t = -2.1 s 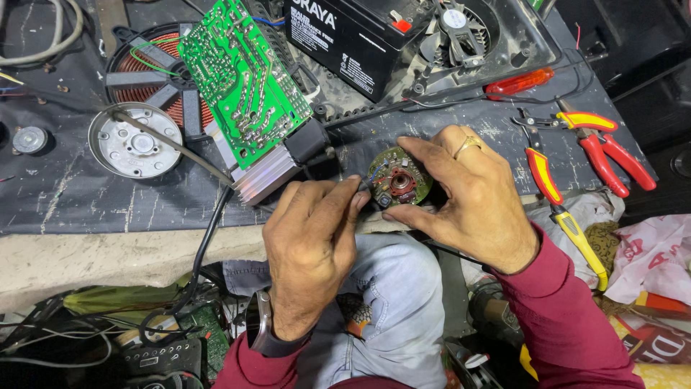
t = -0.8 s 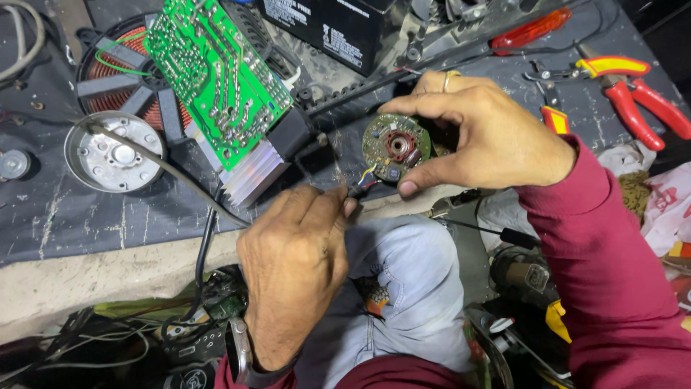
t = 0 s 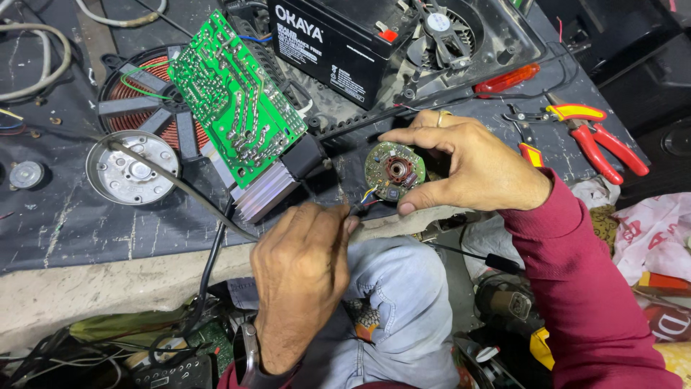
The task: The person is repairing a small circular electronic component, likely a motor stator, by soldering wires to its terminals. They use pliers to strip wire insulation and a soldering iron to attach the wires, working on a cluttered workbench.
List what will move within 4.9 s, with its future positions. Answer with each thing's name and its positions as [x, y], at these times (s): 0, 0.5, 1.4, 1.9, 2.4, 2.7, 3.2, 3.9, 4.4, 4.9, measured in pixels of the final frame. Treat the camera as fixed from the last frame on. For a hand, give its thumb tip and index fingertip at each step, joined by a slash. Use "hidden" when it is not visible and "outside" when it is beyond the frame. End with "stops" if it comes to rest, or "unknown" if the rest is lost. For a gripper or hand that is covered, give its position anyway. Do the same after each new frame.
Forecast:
round motor stator with green circuit board: [395, 171] [391, 169] [394, 174] [392, 180] hidden hidden hidden [417, 228] [431, 231] [422, 242]
round metal motor housing cup: [133, 168] [133, 168] [133, 168] [133, 168] [133, 168] [133, 168] [145, 216] [176, 226] [168, 223] [162, 235]
grey cable with coloured inner wires: [194, 192] [193, 195] [204, 213] hidden hidden hidden hidden [18, 273] stops
left hand: [351, 222]/[344, 210] [351, 221]/[344, 206] [355, 234]/[350, 214] [331, 249]/[328, 222] [319, 259]/[311, 234] [121, 203]/[46, 165] [184, 216]/[122, 154] [206, 262]/[130, 193] [164, 249]/[134, 203] [171, 260]/[145, 211]
right hand: [403, 214]/[382, 140] [408, 217]/[405, 118] [400, 216]/[401, 145] [392, 211]/[388, 148] [473, 217]/[428, 218] [395, 205]/[379, 201] [397, 174]/[444, 202] [392, 211]/[407, 173] [390, 210]/[399, 171] [425, 240]/[412, 196]

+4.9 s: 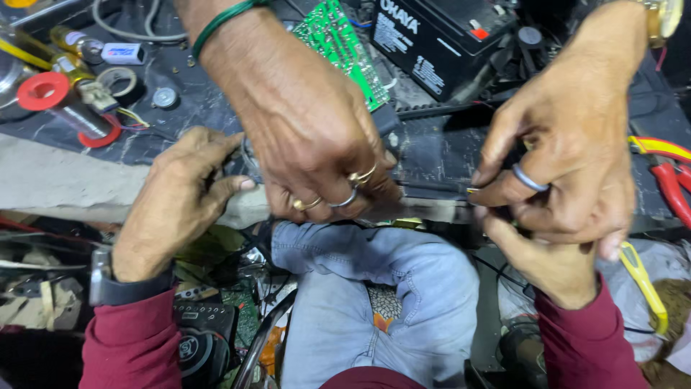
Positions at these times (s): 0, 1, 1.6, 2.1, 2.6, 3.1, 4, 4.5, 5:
round motor stator with green circuit board: [473, 224] [449, 236] hidden hidden [321, 190] [318, 193] [308, 171] [304, 174] [292, 173]
round metal motor housing cup: [250, 160] [280, 172] [281, 166] [278, 157] [283, 168] [269, 174] [235, 191] stops
grey cable with coloured inner wires: [432, 187] [340, 201] [176, 131] [176, 127] [172, 138] stops
left hand: [251, 183]/[243, 137] [286, 219]/[259, 152] [274, 210]/[256, 146] [275, 206]/[257, 146] [274, 206]/[261, 143] [266, 205]/[263, 143] [282, 219]/[255, 149] [281, 216]/[251, 144] [284, 224]/[255, 150]
right hand: [477, 219]/[473, 181] [406, 222]/[416, 209] [298, 191]/[303, 179] [273, 195]/[273, 177] [327, 225]/[329, 152] [325, 219]/[334, 158] [306, 179]/[303, 139] [300, 206]/[299, 144] [287, 201]/[284, 138]

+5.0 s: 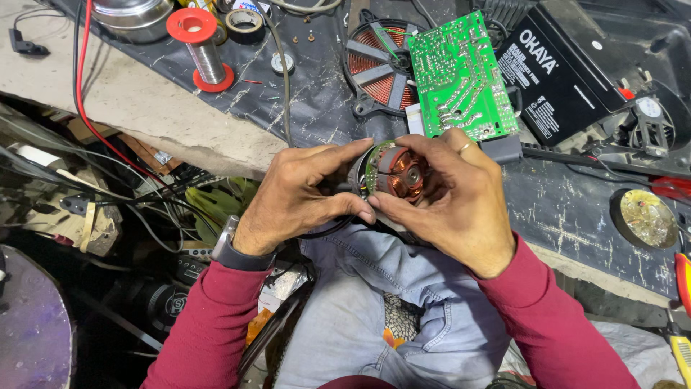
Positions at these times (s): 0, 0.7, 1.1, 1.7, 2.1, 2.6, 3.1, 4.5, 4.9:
round motor stator with green circuit board: [396, 174] [388, 179] [386, 184] [382, 185] [393, 181] [490, 223] [510, 232] [593, 208] [592, 209]
round metal motor housing cup: [365, 173] [361, 174] [361, 176] [357, 177] [363, 175] [442, 215] [475, 228] hidden [525, 166]
left hand: [370, 219]/[369, 141] [367, 220]/[369, 136] [369, 219]/[371, 140] [368, 215]/[372, 142] [370, 218]/[379, 139] [431, 258]/[463, 178] [448, 250]/[494, 183] [521, 232]/[543, 181] [537, 224]/[557, 193]
right hand: [380, 198]/[403, 138] [385, 213]/[392, 147] [371, 220]/[387, 151] [374, 219]/[387, 152] [383, 215]/[400, 136] [458, 257]/[510, 199] [481, 267]/[536, 221] [542, 228]/[622, 222] [547, 227]/[618, 222]

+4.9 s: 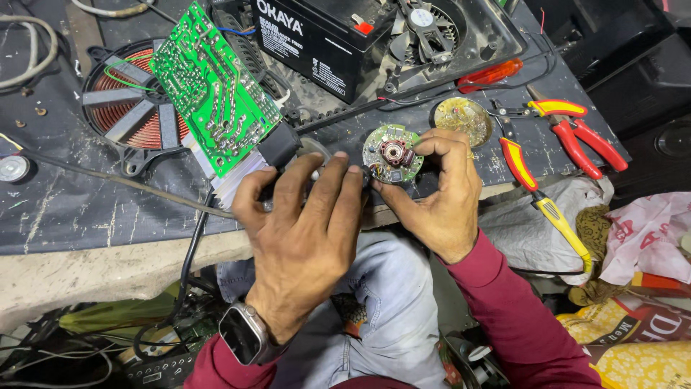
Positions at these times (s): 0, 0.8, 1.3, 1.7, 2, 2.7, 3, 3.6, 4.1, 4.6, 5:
wire stripper with red and yellow handles: [523, 129] [523, 129] [523, 129] [523, 129] [540, 145] [451, 202] [448, 204] [438, 202] [448, 200] [436, 204] [421, 196]
grey cable with coloured inner wires: [146, 190] [151, 187] [159, 199] [157, 194] [164, 191] [173, 196] [178, 196] [182, 196] [178, 199] stops
left hand: [355, 197]/[348, 165] [368, 197]/[361, 166] [367, 193]/[358, 180] [365, 193]/[358, 184] [372, 194]/[364, 182] [374, 196]/[369, 188] [374, 198]/[368, 190] [374, 202]/[369, 188] [369, 192]/[364, 186] [369, 194]/[366, 186] [364, 192]/[361, 181]
right hand: [381, 180]/[421, 151] [381, 184]/[417, 142] [503, 185]/[587, 133] [517, 203]/[527, 94] [542, 196]/[561, 83] [449, 235]/[427, 165] [453, 232]/[428, 167] [465, 224]/[433, 171] [468, 239]/[432, 161] [451, 227]/[422, 165] [462, 229]/[424, 170]

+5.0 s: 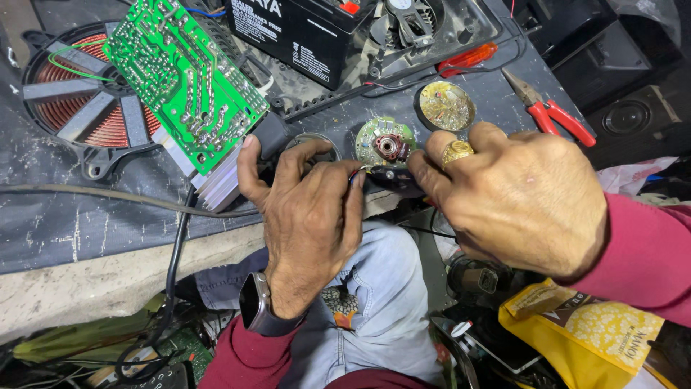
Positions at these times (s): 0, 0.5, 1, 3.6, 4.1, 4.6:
wire stripper with red and yellow handles: [416, 182] [511, 91] hidden [517, 111] [419, 207] outside
grey cable with coloured inner wires: [151, 201] [128, 190] [128, 190] [128, 190] [110, 168] [81, 136]
left hand: [360, 180]/[357, 169] [349, 191]/[338, 143] [157, 259]/[126, 244] unknown
right hand: [458, 212]/[418, 155] [494, 120]/[523, 63] [325, 188]/[323, 140] [510, 161]/[546, 68] [311, 237]/[276, 125] outside

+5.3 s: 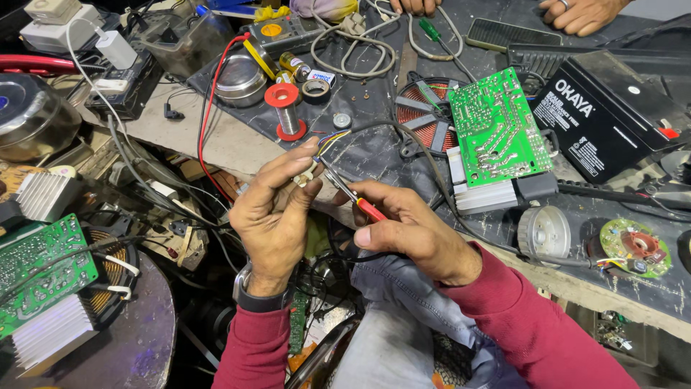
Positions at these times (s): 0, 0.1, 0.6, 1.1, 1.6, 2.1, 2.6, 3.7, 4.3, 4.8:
wire stripper with red and yellow handles: [362, 203] [362, 204] [359, 208] [358, 209] [360, 209] [420, 342] outside [426, 236] [420, 241] [437, 286]
grey cable with coloured inner wires: [431, 162] [431, 163] [430, 164] [436, 166] [437, 165] [449, 190] [431, 186] [452, 141] [440, 153] [443, 179]
white plastic wire connector: [306, 174] [306, 175] [298, 174] [299, 173] [300, 173] [295, 165] hidden [357, 186] [349, 196] [336, 193]
left hand: [317, 181]/[307, 161] [316, 182]/[308, 161] [309, 180]/[300, 157] [307, 180]/[303, 156] [304, 182]/[299, 159] [295, 169]/[282, 145] [347, 152]/[325, 117] [366, 205]/[327, 124] [361, 211]/[324, 136] [333, 188]/[283, 117]
right hand: [368, 238]/[330, 196] [367, 239]/[329, 196] [366, 246]/[341, 213] [365, 248]/[330, 205] [369, 250]/[339, 210] [426, 384]/[429, 306] outside [447, 285]/[391, 215] [441, 282]/[391, 223] [438, 344]/[420, 255]

